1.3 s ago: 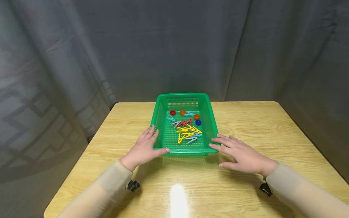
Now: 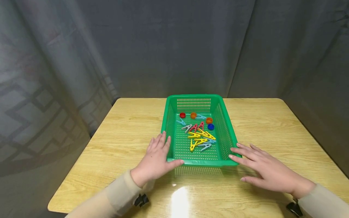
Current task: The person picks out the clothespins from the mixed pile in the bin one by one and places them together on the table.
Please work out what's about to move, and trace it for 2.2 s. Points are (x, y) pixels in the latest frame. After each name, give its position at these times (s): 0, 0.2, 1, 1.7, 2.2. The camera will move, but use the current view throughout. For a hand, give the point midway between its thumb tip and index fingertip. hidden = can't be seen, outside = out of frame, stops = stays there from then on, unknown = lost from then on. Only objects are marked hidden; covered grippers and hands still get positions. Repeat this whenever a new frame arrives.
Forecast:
right hand: (239, 170) (239, 170) (238, 170) (237, 170) (230, 145)

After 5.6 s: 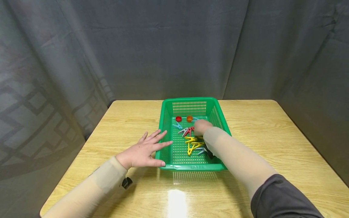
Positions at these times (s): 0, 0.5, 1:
red clothespin: (191, 130) (191, 128) (189, 122)
right hand: (199, 135) (198, 132) (196, 126)

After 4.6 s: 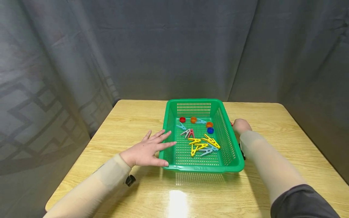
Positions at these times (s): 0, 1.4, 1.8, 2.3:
right hand: (236, 131) (244, 116) (241, 105) (231, 101)

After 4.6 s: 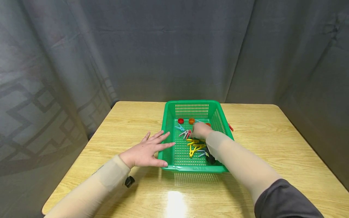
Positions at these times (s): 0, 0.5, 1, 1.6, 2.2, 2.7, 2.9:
red clothespin: (189, 134) (191, 135) (190, 135) (191, 135) (191, 131) (187, 126) hidden

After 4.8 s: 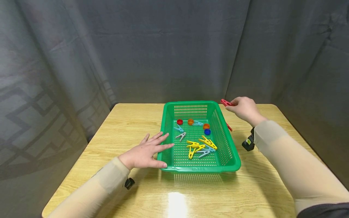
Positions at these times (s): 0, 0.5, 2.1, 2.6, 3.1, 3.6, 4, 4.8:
red clothespin: (226, 103) (234, 114) hidden (233, 125) stops
right hand: (231, 108) (240, 119) unknown

